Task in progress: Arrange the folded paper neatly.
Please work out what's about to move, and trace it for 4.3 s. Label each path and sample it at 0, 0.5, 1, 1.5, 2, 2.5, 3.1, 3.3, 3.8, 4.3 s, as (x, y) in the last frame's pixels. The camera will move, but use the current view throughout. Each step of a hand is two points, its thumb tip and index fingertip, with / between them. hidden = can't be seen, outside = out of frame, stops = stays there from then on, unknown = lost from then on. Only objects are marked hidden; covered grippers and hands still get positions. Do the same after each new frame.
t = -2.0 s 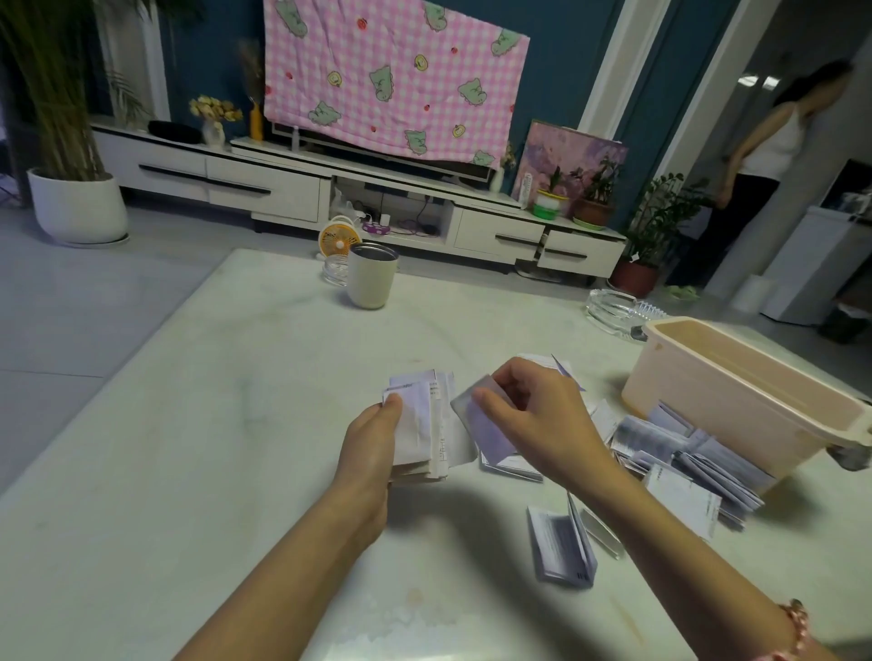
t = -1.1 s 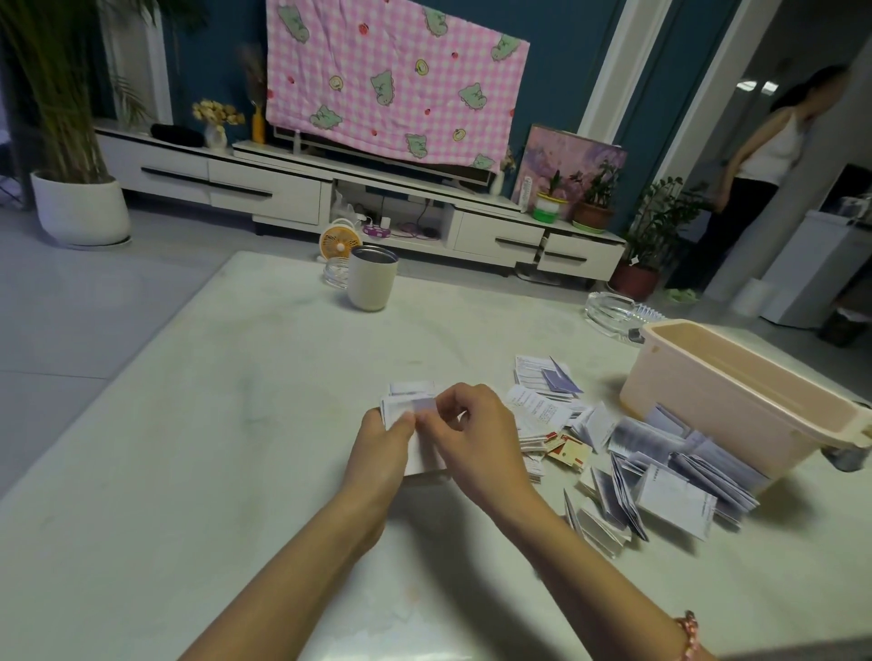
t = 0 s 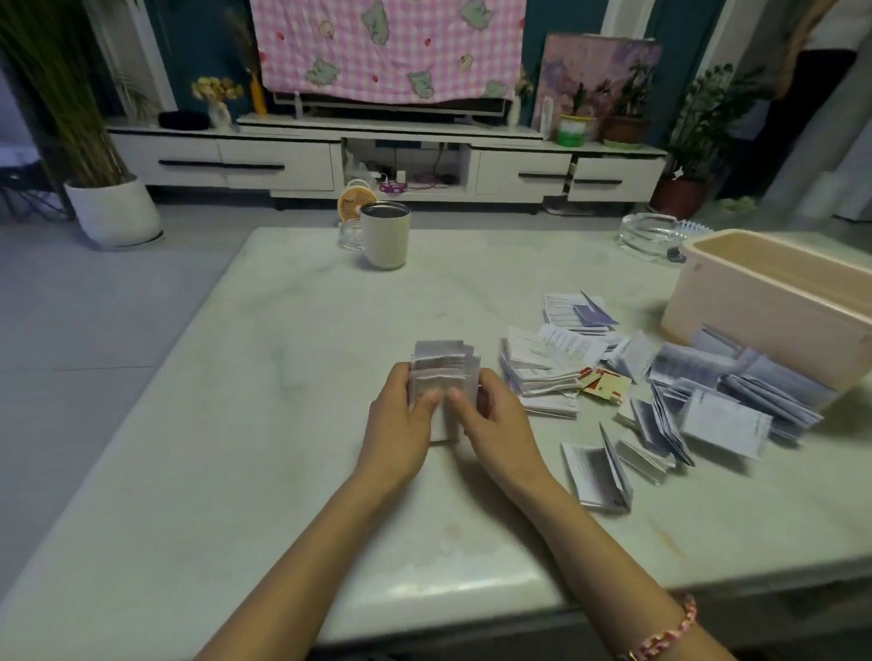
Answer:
thick stack of folded papers: (444, 382) (489, 381) (474, 385) (469, 376) (464, 378) (454, 384) (457, 391) (466, 397) (461, 379) (472, 381)
folded white printed paper: (529, 350) (529, 350) (529, 355) (525, 334) (499, 385) hidden hidden hidden hidden hidden
folded white printed paper: hidden hidden hidden hidden hidden (543, 365) (543, 365) (533, 375) (534, 339) (507, 383)
left hand: (437, 383)/(439, 365) (474, 373)/(480, 358) (463, 372)/(474, 361) (453, 357)/(473, 349) (445, 356)/(464, 352) (457, 381)/(449, 362) (480, 385)/(455, 367) (476, 390)/(462, 370) (454, 363)/(470, 356) (464, 361)/(482, 363)
right hand: (445, 389)/(445, 383) (550, 356)/(543, 342) (528, 371)/(544, 361) (529, 346)/(550, 344) (499, 366)/(498, 388) (470, 392)/(467, 389) (560, 318)/(569, 315) (531, 375)/(557, 378) (543, 331)/(552, 336) (499, 350)/(470, 358)

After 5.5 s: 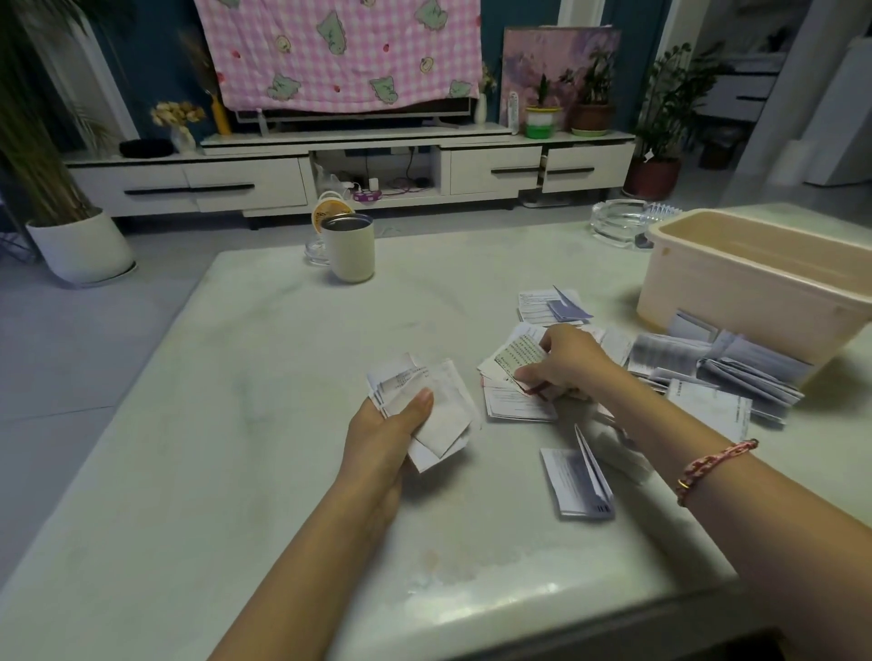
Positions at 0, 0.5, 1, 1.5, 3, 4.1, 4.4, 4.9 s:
thick stack of folded papers: (428, 409) (425, 405) (406, 415) (410, 392) (419, 404) hidden hidden (395, 468)
pale green leaflet with red stripe: (515, 360) (517, 329) (419, 379) (411, 388) hidden hidden hidden hidden
left hand: (431, 388)/(429, 371) (424, 387)/(424, 374) (410, 385)/(429, 370) (405, 392)/(402, 375) (439, 414)/(412, 378) (372, 435)/(366, 438) (377, 422)/(374, 443) (352, 416)/(326, 388)
right hand: (515, 373)/(536, 363) (525, 314)/(521, 308) (432, 358)/(431, 356) (410, 400)/(429, 351) (423, 451)/(419, 406) (408, 398)/(422, 400) (419, 455)/(423, 458) (399, 421)/(420, 402)

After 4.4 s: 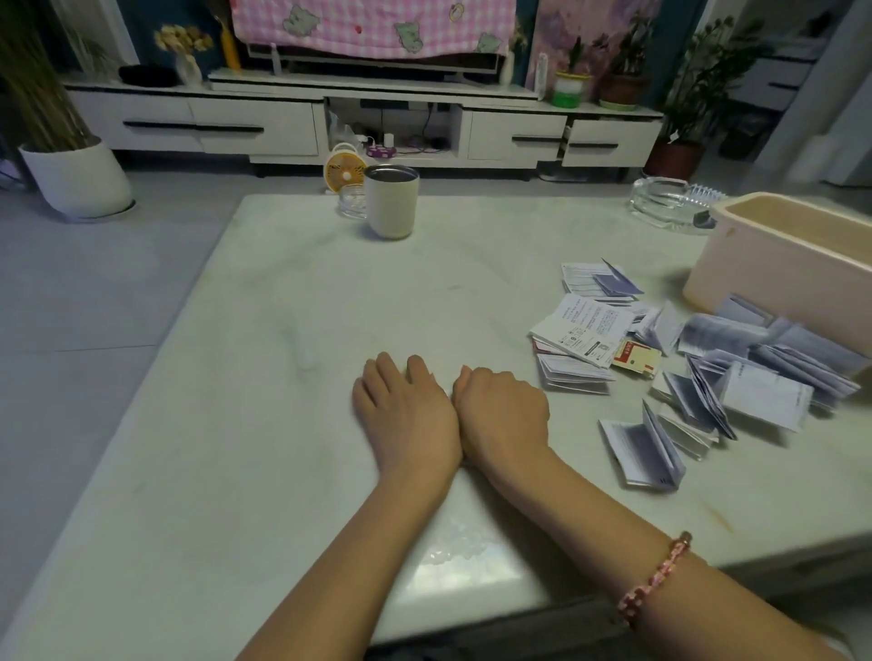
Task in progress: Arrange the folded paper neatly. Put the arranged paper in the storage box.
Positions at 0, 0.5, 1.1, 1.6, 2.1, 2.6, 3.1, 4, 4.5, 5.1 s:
thick stack of folded papers: hidden (449, 430) (457, 461) (451, 460) (439, 429) (447, 427) (424, 423) (431, 412) (432, 408) (638, 331)
beige plastic storage box: (788, 273) (788, 273) (788, 273) (788, 273) (788, 273) (788, 273) (788, 273) (788, 273) (788, 273) outside
left hand: (439, 382)/(425, 404) (407, 374)/(378, 345) (440, 372)/(415, 341) (414, 369)/(385, 336) (389, 369)/(367, 340) (438, 449)/(447, 413) (458, 440)/(435, 380) (407, 430)/(400, 403) (440, 436)/(412, 411) (634, 339)/(624, 307)
right hand: (469, 419)/(479, 422) (464, 383)/(470, 367) (466, 374)/(474, 351) (468, 380)/(472, 349) (468, 377)/(473, 348) (477, 379)/(470, 347) (447, 383)/(475, 393) (423, 427)/(455, 339) (442, 439)/(428, 401) (769, 263)/(787, 203)

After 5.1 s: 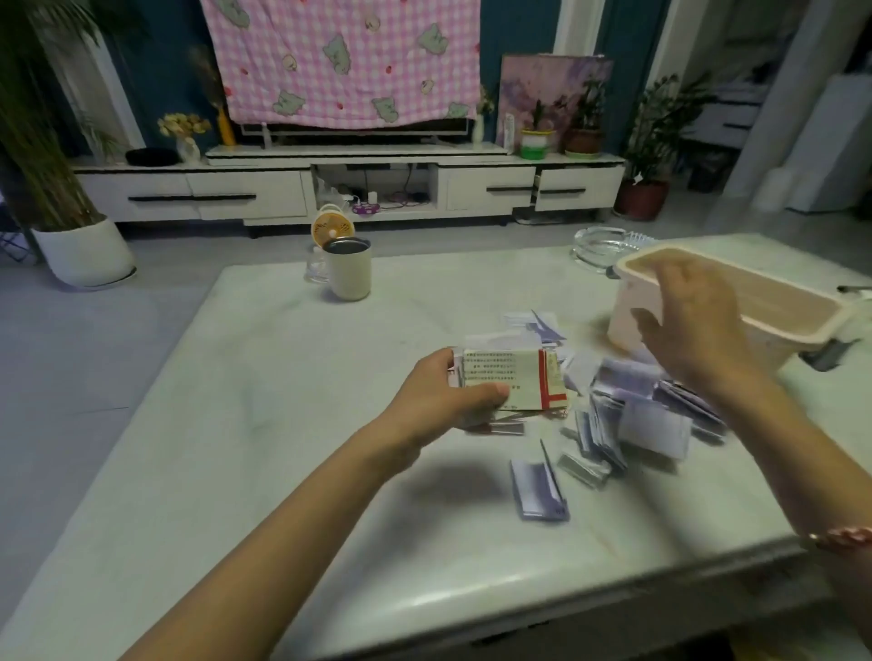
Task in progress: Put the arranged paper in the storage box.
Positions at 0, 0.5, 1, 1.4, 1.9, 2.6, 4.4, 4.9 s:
thick stack of folded papers: (510, 380) (564, 345) (230, 251) (110, 278) (245, 319) (251, 358) (256, 362) (260, 378)
beige plastic storage box: (722, 316) (721, 295) (386, 284) (264, 368) (271, 381) stops
left hand: (506, 387)/(500, 361) (553, 356)/(541, 337) (253, 283)/(255, 265) (152, 317)/(153, 306) (268, 360)/(264, 352) (241, 400)/(245, 392) (271, 393)/(272, 390) (269, 416)/(283, 401)
right hand: (632, 314)/(640, 265) (719, 310)/(717, 293) (413, 326)/(396, 314) (285, 424)/(262, 389) (289, 350)/(287, 349) (286, 387)/(302, 388) (307, 376)/(304, 371) (299, 399)/(291, 404)

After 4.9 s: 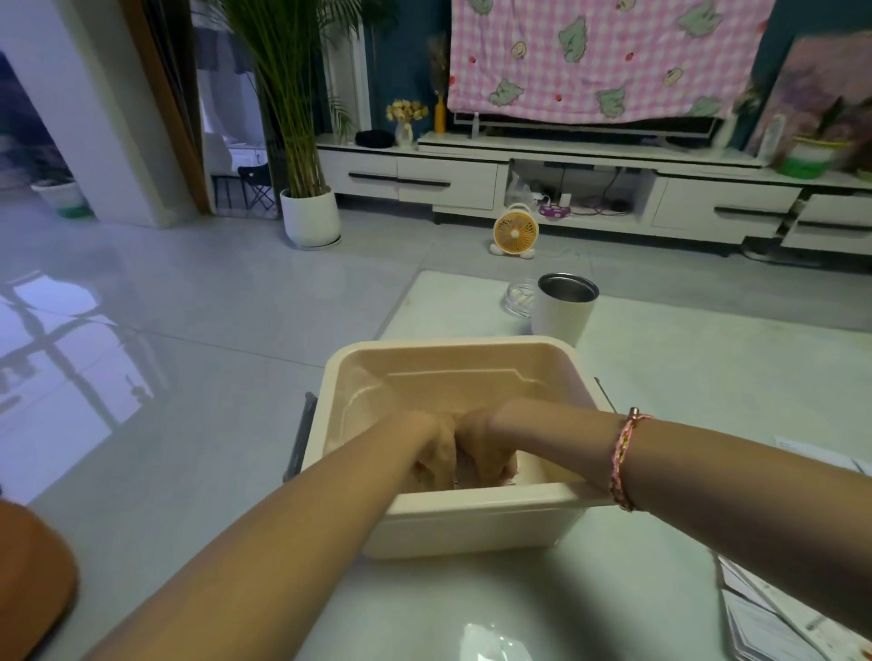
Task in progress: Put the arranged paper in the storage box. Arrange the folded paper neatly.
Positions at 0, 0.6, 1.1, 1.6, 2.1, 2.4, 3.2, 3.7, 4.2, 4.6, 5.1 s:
thick stack of folded papers: (456, 470) (462, 468) (460, 475) (486, 433) stops
beige plastic storage box: (454, 447) (454, 447) (454, 447) (466, 451) (456, 388) stops
white leaflet with product drawing: (797, 611) (797, 611) (797, 611) (797, 611) (797, 611) (788, 587) (823, 562) (641, 637) (627, 643) (591, 623) (595, 631)
folded printed leaflet: hidden hidden hidden hidden (742, 616) (742, 616) (742, 616) (742, 616) (749, 618) (668, 559) (613, 593)
folded white printed paper: hidden hidden hidden hidden (800, 579) (800, 579) (800, 579) (800, 579) (800, 579) (779, 578) (754, 577)
left hand: (443, 491)/(456, 466) (447, 471)/(441, 464) (445, 462)/(439, 463) (519, 541)/(484, 448) (449, 447)/(467, 366) (578, 518)/(557, 413) (694, 633)/(699, 613) (625, 652)/(656, 644) outside/(636, 655) (574, 635)/(603, 626) (594, 645)/(607, 634)
right hand: (479, 481)/(468, 482) (463, 458)/(481, 469) (480, 469)/(477, 467) (503, 383)/(491, 394) (687, 427)/(681, 433) (791, 593)/(781, 556) outside (739, 658)/outside outside (693, 648)/outside (753, 624)/(759, 584)

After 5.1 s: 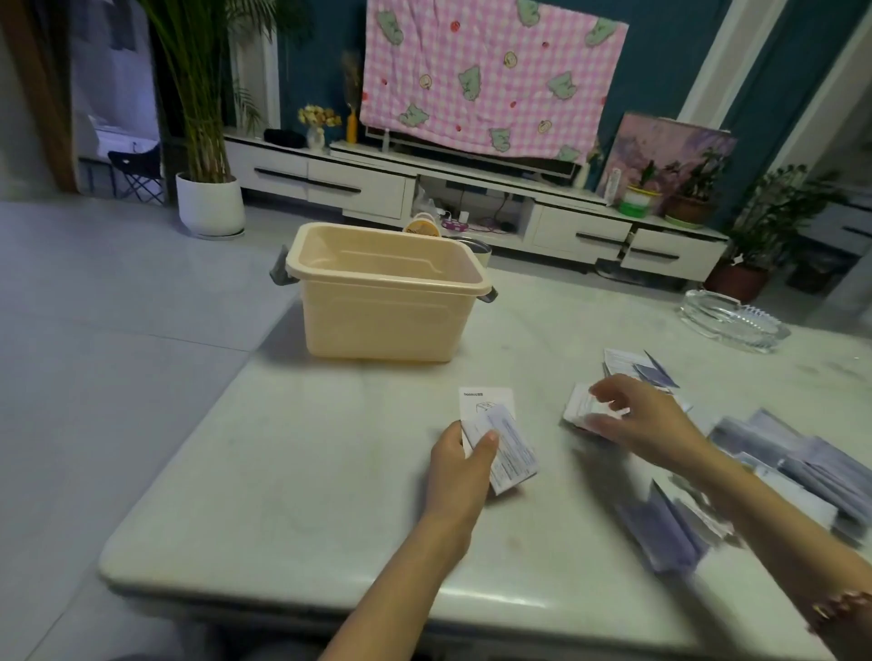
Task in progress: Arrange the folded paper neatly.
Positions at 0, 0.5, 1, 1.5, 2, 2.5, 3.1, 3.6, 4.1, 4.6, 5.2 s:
white leaflet with product drawing: (492, 431) (494, 431) (489, 389) (468, 407) (483, 401) (480, 408) (482, 416) (474, 414) (491, 417) (556, 457) (547, 439)
V-shaped folded paper: (664, 532) (664, 532) (664, 532) (664, 532) (664, 532) (664, 532) (664, 532) (664, 532) (664, 532) (656, 524) (576, 453)
folded printed leaflet: (504, 450) (501, 454) (492, 415) (468, 435) hidden hidden hidden hidden hidden hidden hidden
folded white printed paper: (589, 409) (589, 410) (522, 394) (513, 421) hidden hidden hidden hidden hidden hidden hidden
narrow folded gray paper: hidden hidden hidden (619, 408) (619, 408) (619, 408) (578, 387) hidden hidden hidden hidden
left hand: (491, 433)/(499, 423) (489, 435)/(502, 428) (490, 392)/(514, 377) (471, 410)/(485, 398) (481, 408)/(479, 409) (471, 414)/(477, 408) (471, 408)/(486, 399) (461, 414)/(452, 384) (473, 416)/(477, 408) (546, 444)/(554, 436) (535, 426)/(555, 440)
right hand: (584, 415)/(588, 397) (605, 401)/(608, 427) (512, 388)/(509, 419) (521, 395)/(519, 378) (490, 407)/(484, 385) (494, 411)/(489, 406) (590, 410)/(577, 387) (502, 414)/(497, 389) (496, 429)/(498, 425) (645, 528)/(662, 493) (566, 459)/(569, 481)

